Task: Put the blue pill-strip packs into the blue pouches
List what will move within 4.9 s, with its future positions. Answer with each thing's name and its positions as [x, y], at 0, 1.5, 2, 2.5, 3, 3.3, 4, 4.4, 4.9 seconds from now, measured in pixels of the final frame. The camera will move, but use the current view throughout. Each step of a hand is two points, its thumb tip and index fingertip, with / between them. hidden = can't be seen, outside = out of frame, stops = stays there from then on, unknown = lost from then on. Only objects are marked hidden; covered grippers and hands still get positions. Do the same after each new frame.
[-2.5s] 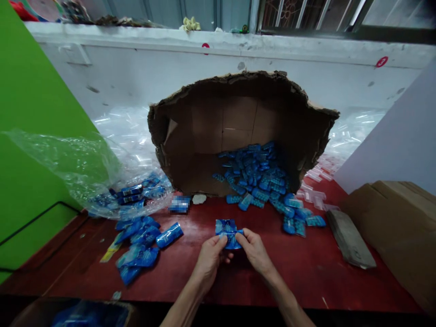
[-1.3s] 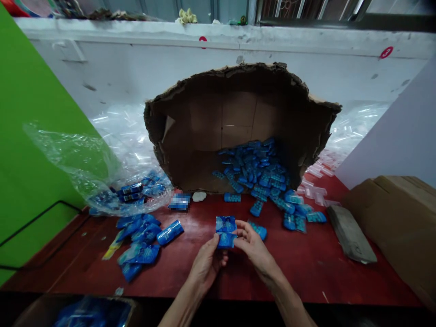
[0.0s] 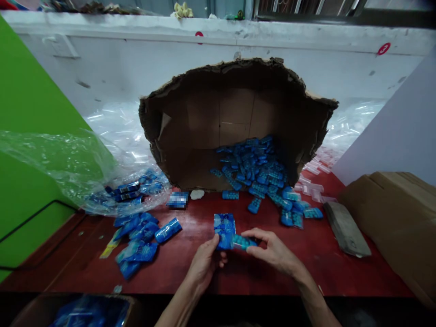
blue pouch: [225, 240] [228, 248] [231, 249] [231, 250] [229, 249] [230, 247] [228, 244] [227, 242] [216, 242]
blue pill-strip pack: [243, 243] [233, 251] [234, 253] [234, 254] [232, 253] [233, 251] [231, 247] [229, 244] [218, 244]
left hand: [219, 234]/[223, 245] [227, 245]/[235, 240] [231, 246]/[238, 241] [233, 249]/[241, 242] [231, 245]/[239, 243] [232, 246]/[240, 243] [232, 247]/[241, 242] [233, 247]/[241, 242] [222, 248]/[228, 245]
right hand: [249, 251]/[242, 239] [240, 262]/[234, 230] [240, 264]/[232, 228] [242, 270]/[232, 229] [239, 268]/[230, 230] [239, 265]/[232, 230] [234, 264]/[230, 232] [235, 263]/[230, 232] [231, 270]/[225, 239]

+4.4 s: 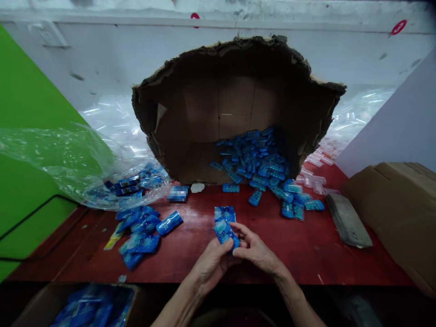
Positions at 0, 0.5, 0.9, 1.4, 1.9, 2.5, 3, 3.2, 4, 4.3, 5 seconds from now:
blue pouch: [226, 234] [216, 235] [153, 207] stops
blue pouch: hidden hidden [223, 218] [224, 218] [229, 212] [234, 211] [224, 211] [233, 216] [225, 219] [226, 219] [227, 224]
blue pill-strip pack: [228, 236] [218, 236] hidden hidden hidden hidden hidden hidden hidden hidden hidden
blue pill-strip pack: [255, 197] [255, 197] [255, 197] [255, 197] [255, 197] [255, 197] [255, 197] [255, 197] [260, 203] [264, 208] [250, 227]
left hand: [233, 239]/[241, 234] [222, 240]/[228, 237] [139, 225]/[154, 216] [171, 217]/[172, 216] [228, 209]/[229, 212] [234, 209]/[235, 214] [218, 208]/[219, 214] [232, 212]/[232, 217] [220, 214]/[222, 223] [221, 214]/[223, 224] [222, 216]/[225, 228]
right hand: [235, 254]/[230, 224] [231, 261]/[225, 231] [230, 213]/[227, 209] [238, 214]/[233, 216] [235, 211]/[234, 208] [238, 206]/[237, 215] [236, 209]/[230, 207] [236, 205]/[236, 199] [259, 205]/[261, 197] [268, 205]/[272, 195] [250, 235]/[238, 221]

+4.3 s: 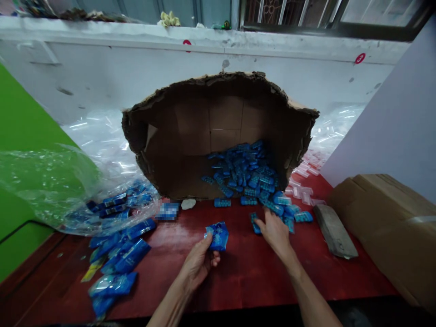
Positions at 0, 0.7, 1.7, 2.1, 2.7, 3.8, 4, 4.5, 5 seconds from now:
blue pouch: [217, 239] [218, 245] [216, 243] [221, 248] [222, 243] [150, 244] [129, 261] stops
blue pill-strip pack: [256, 223] [241, 247] [228, 247] [227, 251] [227, 245] hidden hidden hidden hidden
left hand: [213, 233]/[215, 244] [213, 235]/[216, 248] [219, 240]/[223, 240] [223, 244]/[229, 240] [224, 240]/[230, 233] [134, 252]/[159, 237] [160, 249]/[168, 244] [188, 249]/[185, 236] [183, 259]/[188, 250]
right hand: [259, 220]/[263, 210] [241, 255]/[229, 241] [233, 252]/[228, 235] [237, 252]/[232, 231] [237, 246]/[229, 224] [226, 235]/[224, 226] [222, 234]/[218, 231] [224, 230]/[222, 228] [224, 229]/[223, 233]

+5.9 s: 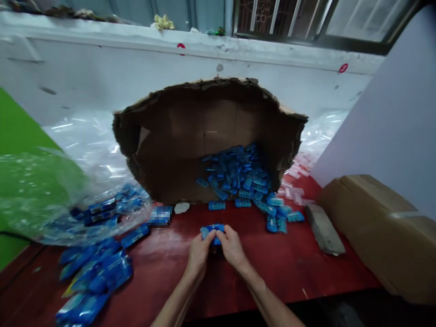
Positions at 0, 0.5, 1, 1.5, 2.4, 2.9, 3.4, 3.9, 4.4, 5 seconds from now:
blue pouch: [214, 234] [216, 233] [212, 238] [213, 241] [212, 245] [215, 247] [212, 248] [215, 251] [213, 250] [151, 239]
blue pill-strip pack: hidden hidden [247, 222] [234, 242] [233, 248] [232, 251] [224, 253] [221, 254] [217, 253] hidden
left hand: [216, 231]/[216, 238] [221, 233]/[221, 237] [213, 237]/[214, 246] [213, 241]/[217, 250] [211, 242]/[217, 253] [214, 242]/[220, 253] [214, 244]/[217, 249] [217, 250]/[223, 247] [213, 251]/[220, 247] [191, 248]/[194, 247]
right hand: [219, 232]/[220, 239] [225, 228]/[227, 240] [248, 226]/[246, 218] [232, 254]/[228, 236] [230, 257]/[226, 241] [229, 264]/[226, 246] [229, 257]/[225, 243] [225, 262]/[223, 235] [223, 258]/[219, 236] [215, 234]/[213, 231]

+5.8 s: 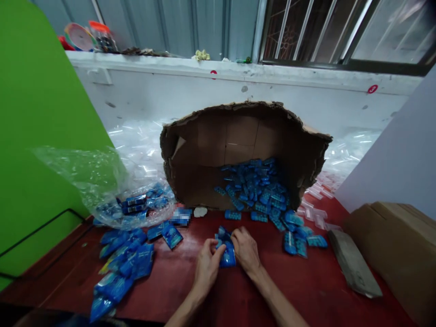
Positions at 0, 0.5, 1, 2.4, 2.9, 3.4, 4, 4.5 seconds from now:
blue pouch: [226, 253] [228, 237] [228, 239] hidden hidden [228, 237] [227, 236] hidden
grey brick: [354, 263] [354, 263] [354, 263] [354, 263] [354, 263] [354, 263] [348, 244] [357, 248]
left hand: [226, 245]/[222, 244] [231, 238]/[230, 242] [235, 237]/[234, 242] unknown
right hand: [235, 237]/[232, 241] [232, 233]/[233, 240] [238, 235]/[238, 246] [250, 195]/[248, 198] [225, 208]/[224, 195] [299, 218]/[301, 211] [336, 252]/[348, 243] [362, 262]/[367, 253]

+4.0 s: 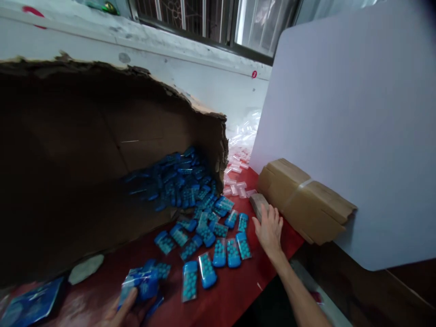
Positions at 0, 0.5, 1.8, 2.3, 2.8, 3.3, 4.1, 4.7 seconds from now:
blue pouch: [140, 287] hidden outside [137, 325] outside [134, 326] outside outside
blue pill-strip pack: [190, 281] [190, 281] [188, 287] [165, 312] [160, 324] [156, 320] outside outside
grey brick: [261, 208] [266, 207] [265, 230] stops
right hand: [255, 220]/[260, 208] [271, 217]/[272, 207] [184, 290]/[191, 285] [164, 304]/[165, 301] [159, 309]/[161, 310] [155, 314]/[160, 305] outside/[140, 302] outside/[145, 304]

